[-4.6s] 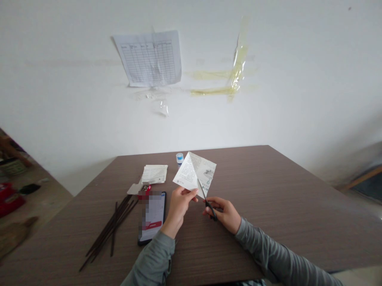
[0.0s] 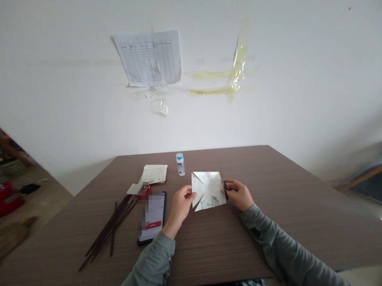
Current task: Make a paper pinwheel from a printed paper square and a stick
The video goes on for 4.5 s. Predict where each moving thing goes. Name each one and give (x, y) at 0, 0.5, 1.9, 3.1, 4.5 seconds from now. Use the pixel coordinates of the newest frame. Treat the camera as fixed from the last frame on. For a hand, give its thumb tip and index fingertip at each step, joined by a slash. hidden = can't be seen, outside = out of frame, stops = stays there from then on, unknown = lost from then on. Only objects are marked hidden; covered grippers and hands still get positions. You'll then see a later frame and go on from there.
creased printed paper square: (208, 190) (211, 182) (206, 181) (188, 171) (187, 170)
black-handled scissors: (224, 185) (228, 182) (223, 186) (218, 194) (207, 205)
left hand: (199, 193)/(196, 192) (204, 192)/(199, 194) (207, 195)/(202, 195) (195, 187)/(189, 187) (193, 185)/(187, 187)
right hand: (218, 189)/(220, 183) (221, 185)/(225, 180) (216, 188)/(220, 182) (211, 195)/(211, 191) (202, 214)/(202, 210)

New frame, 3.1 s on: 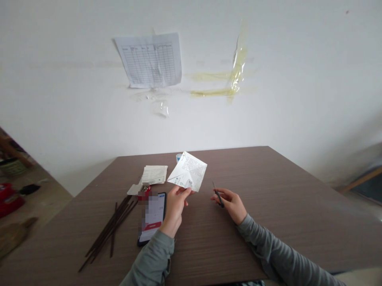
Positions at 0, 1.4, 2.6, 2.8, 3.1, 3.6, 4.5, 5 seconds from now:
black-handled scissors: (217, 195) (207, 205) stops
right hand: (211, 195)/(211, 191) (202, 215)/(202, 210) stops

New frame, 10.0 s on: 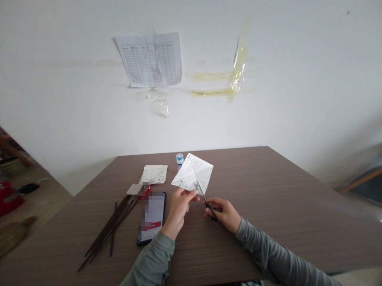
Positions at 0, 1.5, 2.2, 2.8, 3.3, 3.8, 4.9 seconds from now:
creased printed paper square: (193, 173) (195, 175) (195, 175) (196, 176) (194, 176) (193, 177) (205, 189)
black-handled scissors: (207, 203) (207, 202) (207, 201) (207, 201) (206, 201) (216, 194) (220, 190)
right hand: (199, 210)/(201, 208) (199, 208)/(200, 206) (199, 208)/(201, 206) (199, 208)/(202, 206) (199, 210)/(202, 207) (210, 197)/(210, 192) (215, 195)/(217, 188)

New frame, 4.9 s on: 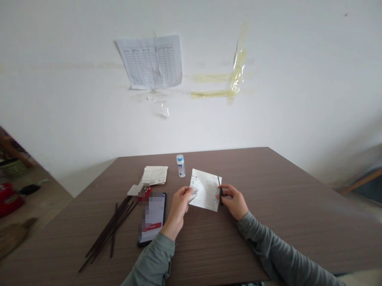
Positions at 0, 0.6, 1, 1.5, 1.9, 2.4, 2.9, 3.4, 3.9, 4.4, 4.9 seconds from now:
creased printed paper square: (205, 190) (208, 183) (206, 183) (205, 182) (206, 181) (193, 175) (189, 173) stops
black-handled scissors: (220, 191) (224, 187) (221, 189) (221, 188) (221, 188) (219, 195) (213, 198) (209, 203) stops
left hand: (198, 186)/(193, 194) (203, 195)/(200, 193) (204, 192)/(199, 192) (208, 199)/(204, 197) (206, 198)/(202, 193) (198, 190)/(192, 190) (196, 187)/(187, 191) stops
right hand: (216, 195)/(218, 189) (216, 189)/(220, 185) (214, 192)/(218, 187) (213, 190)/(218, 186) (213, 190)/(218, 186) (211, 194)/(212, 191) (206, 203)/(206, 199) (204, 211)/(204, 207) (203, 214)/(203, 209) stops

